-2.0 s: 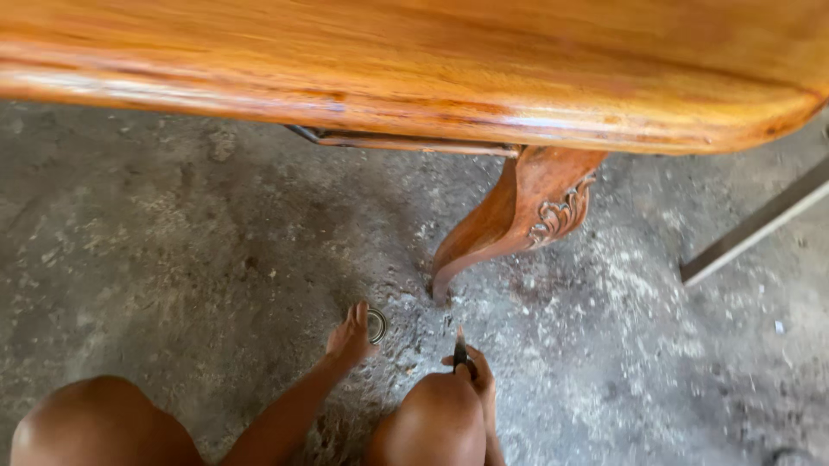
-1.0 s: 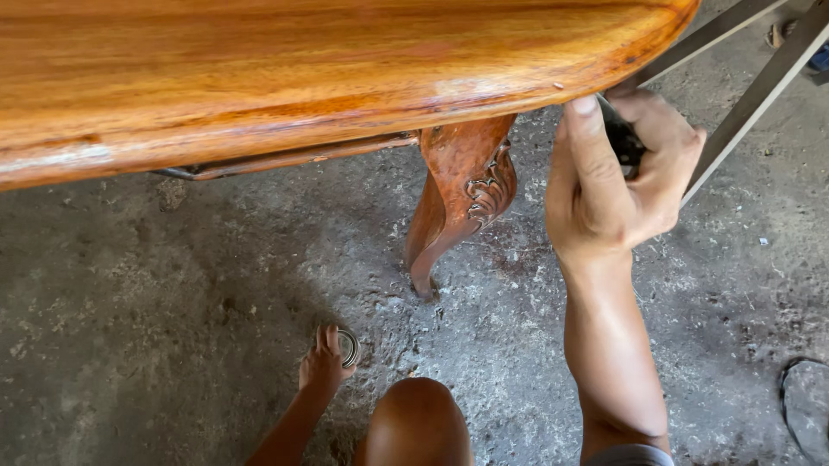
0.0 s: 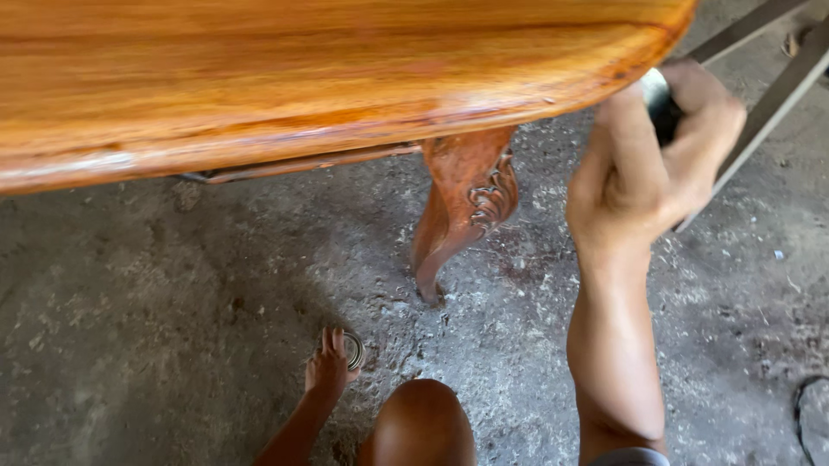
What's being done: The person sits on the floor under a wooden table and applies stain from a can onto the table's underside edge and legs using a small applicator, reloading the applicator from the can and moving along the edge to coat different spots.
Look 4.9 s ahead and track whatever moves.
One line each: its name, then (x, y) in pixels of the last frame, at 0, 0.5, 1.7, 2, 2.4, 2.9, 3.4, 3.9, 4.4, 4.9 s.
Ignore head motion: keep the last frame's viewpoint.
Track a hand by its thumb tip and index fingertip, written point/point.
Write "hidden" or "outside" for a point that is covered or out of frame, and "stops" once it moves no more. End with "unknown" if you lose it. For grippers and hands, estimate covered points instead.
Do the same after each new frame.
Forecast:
small yellow-labelled tin can: (352, 352) (348, 348) (342, 343) (349, 343) (364, 343) (364, 342) (360, 343) (360, 340) (355, 365) (372, 376)
round metal can lid: (350, 349) (345, 347) (321, 343) (333, 356) (348, 357) (350, 355) (348, 352) (348, 355) (348, 358) (368, 372)
small black-handled applicator knife: (661, 106) (541, 150) (405, 318) (383, 346) (376, 343) (393, 340) (414, 341) (426, 316) (376, 258) hidden
left hand: (361, 368)/(335, 323) (358, 370)/(333, 322) (351, 349)/(310, 318) (353, 359)/(323, 330) (367, 361)/(340, 330) (363, 358)/(340, 330) (368, 362)/(338, 328) (365, 353)/(373, 309) (347, 386)/(361, 342) (358, 399)/(386, 351)
right hand: (619, 92)/(612, 64) (511, 139)/(498, 113) (408, 321)/(399, 308) (384, 346)/(381, 337) (376, 341)/(373, 334) (393, 334)/(394, 334) (415, 341)/(413, 336) (425, 329)/(425, 310) (364, 236)/(382, 206) (362, 223)/(392, 215)

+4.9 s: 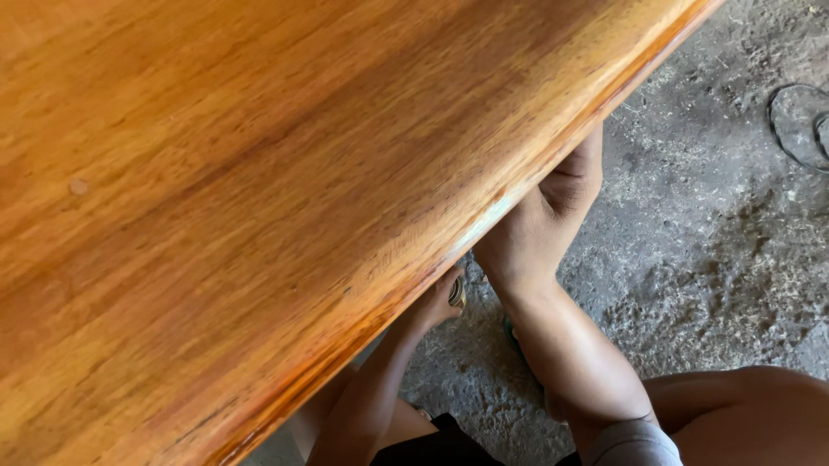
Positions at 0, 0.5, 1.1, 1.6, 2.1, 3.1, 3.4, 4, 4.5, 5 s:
small yellow-labelled tin can: (460, 293) (451, 295) (451, 300) (457, 302) (450, 302) (447, 305) (445, 304) (448, 306) stops
round metal can lid: (455, 291) (447, 294) (447, 298) (454, 300) (447, 300) (443, 304) (441, 302) (445, 304) hidden hidden
left hand: (460, 317)/(458, 267) (452, 320)/(453, 275) (447, 325)/(452, 282) (453, 325)/(459, 282) (447, 326)/(455, 281) (432, 317)/(442, 269) (441, 333)/(448, 285) (446, 326)/(445, 263) (443, 323)/(441, 267) (441, 321)/(441, 269)
right hand: (508, 134)/(530, 110) (503, 115)/(520, 106) (483, 132)/(484, 139) (477, 110)/(487, 115) (524, 115)/(543, 99) (569, 117)/(530, 100) (543, 110)/(531, 102) (539, 134)/(533, 105) (500, 137)/(565, 111) (516, 137)/(595, 102)

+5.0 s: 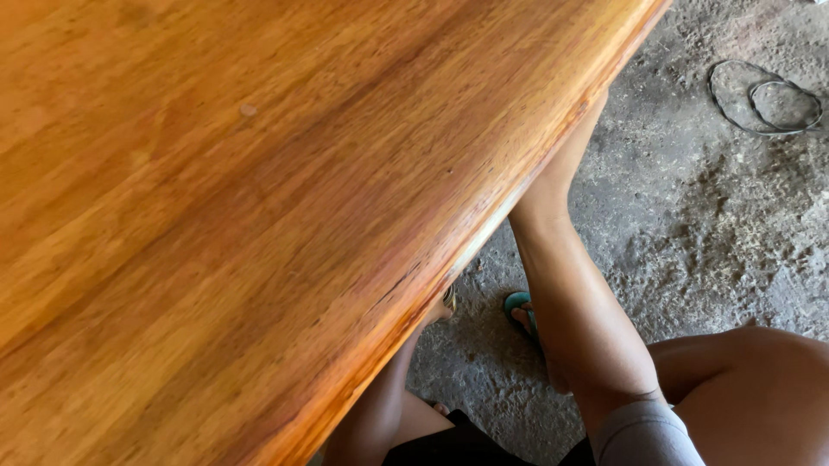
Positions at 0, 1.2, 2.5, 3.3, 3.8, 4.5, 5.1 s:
small yellow-labelled tin can: (451, 300) (398, 289) (354, 347) (400, 356) (331, 304) (328, 302) (323, 306)
round metal can lid: hidden hidden (335, 367) (369, 389) (305, 326) (306, 317) (305, 319)
small black-handled applicator knife: hidden (485, 225) (452, 182) (492, 173) (476, 187) (511, 213) (477, 206)
left hand: (444, 311)/(438, 260) (414, 275)/(391, 232) (383, 349)/(297, 346) (425, 381)/(298, 326) (364, 316)/(237, 284) (358, 316)/(238, 286) (349, 309)/(242, 287)
right hand: (514, 108)/(583, 66) (474, 234)/(468, 198) (426, 198)/(419, 174) (499, 178)/(485, 154) (492, 200)/(480, 175) (491, 207)/(480, 182) (460, 202)/(444, 174)

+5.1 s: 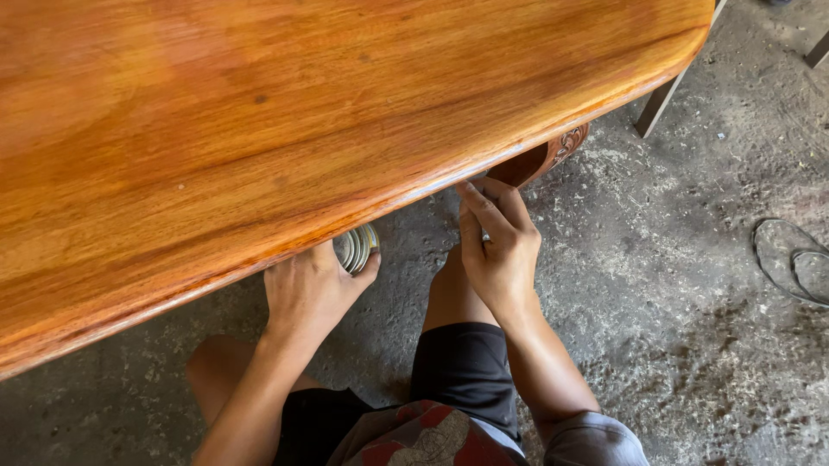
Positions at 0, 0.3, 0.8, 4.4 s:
left hand: (375, 258)/(323, 210) (376, 260)/(325, 214) (376, 266)/(324, 210) (381, 260)/(318, 192)
right hand: (468, 205)/(463, 184) (467, 199)/(461, 176) (484, 193)/(471, 173) (524, 257)/(525, 233)

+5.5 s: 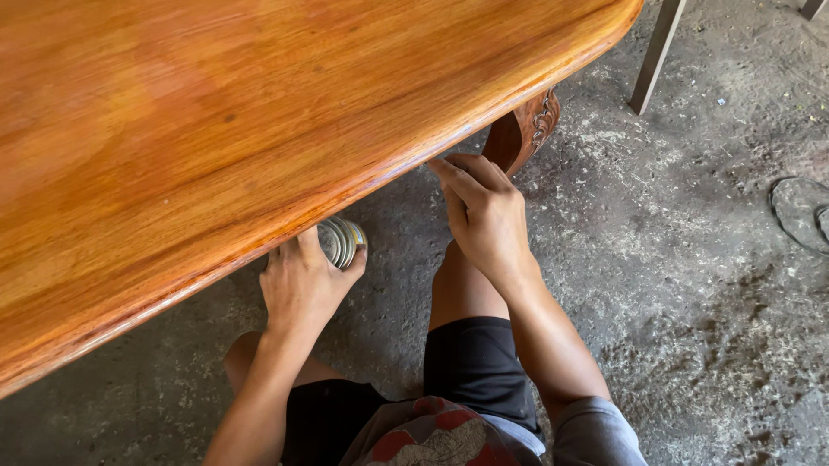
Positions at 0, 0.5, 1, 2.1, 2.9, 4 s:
small yellow-labelled tin can: (346, 241) (346, 242) (344, 243) (345, 243) (343, 243) (325, 234)
small black-handled applicator knife: hidden hidden (440, 189) (459, 190) (453, 184) (400, 247)
left hand: (362, 255)/(303, 203) (362, 254)/(310, 208) (362, 255)/(310, 210) (360, 252)/(320, 219) (361, 256)/(320, 214) (364, 247)/(306, 177)
right hand: (449, 180)/(435, 158) (447, 182)/(431, 162) (441, 194)/(434, 176) (445, 179)/(438, 161) (454, 179)/(449, 160) (398, 242)/(393, 241)

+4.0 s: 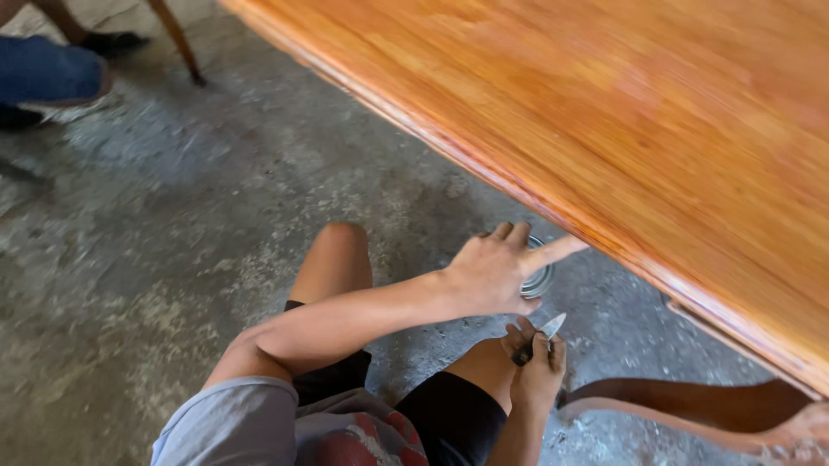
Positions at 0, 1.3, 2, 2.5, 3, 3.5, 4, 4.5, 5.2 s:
small yellow-labelled tin can: (535, 269) (463, 282) (343, 226) (349, 209) (343, 213) (340, 213) (344, 203) (333, 184) (327, 198)
round metal can lid: (531, 265) (406, 217) hidden hidden hidden hidden hidden hidden hidden
small black-handled applicator knife: (538, 339) (442, 305) (368, 222) (304, 172) (309, 186) (307, 190) (322, 199) (349, 160) (372, 159)
left hand: (535, 308)/(587, 233) (418, 225)/(420, 206) (323, 200)/(350, 205) (339, 182)/(363, 186) (333, 184)/(358, 188) (332, 185)/(357, 188) (332, 177)/(355, 179) (310, 166)/(337, 166) (302, 176)/(328, 175)
right hand: (542, 335)/(540, 329) (468, 272)/(465, 265) (368, 216)/(370, 218) (303, 173)/(310, 165) (307, 185)/(316, 179) (305, 188)/(315, 184) (316, 202)/(337, 191) (344, 165)/(355, 154) (382, 142)/(375, 134)

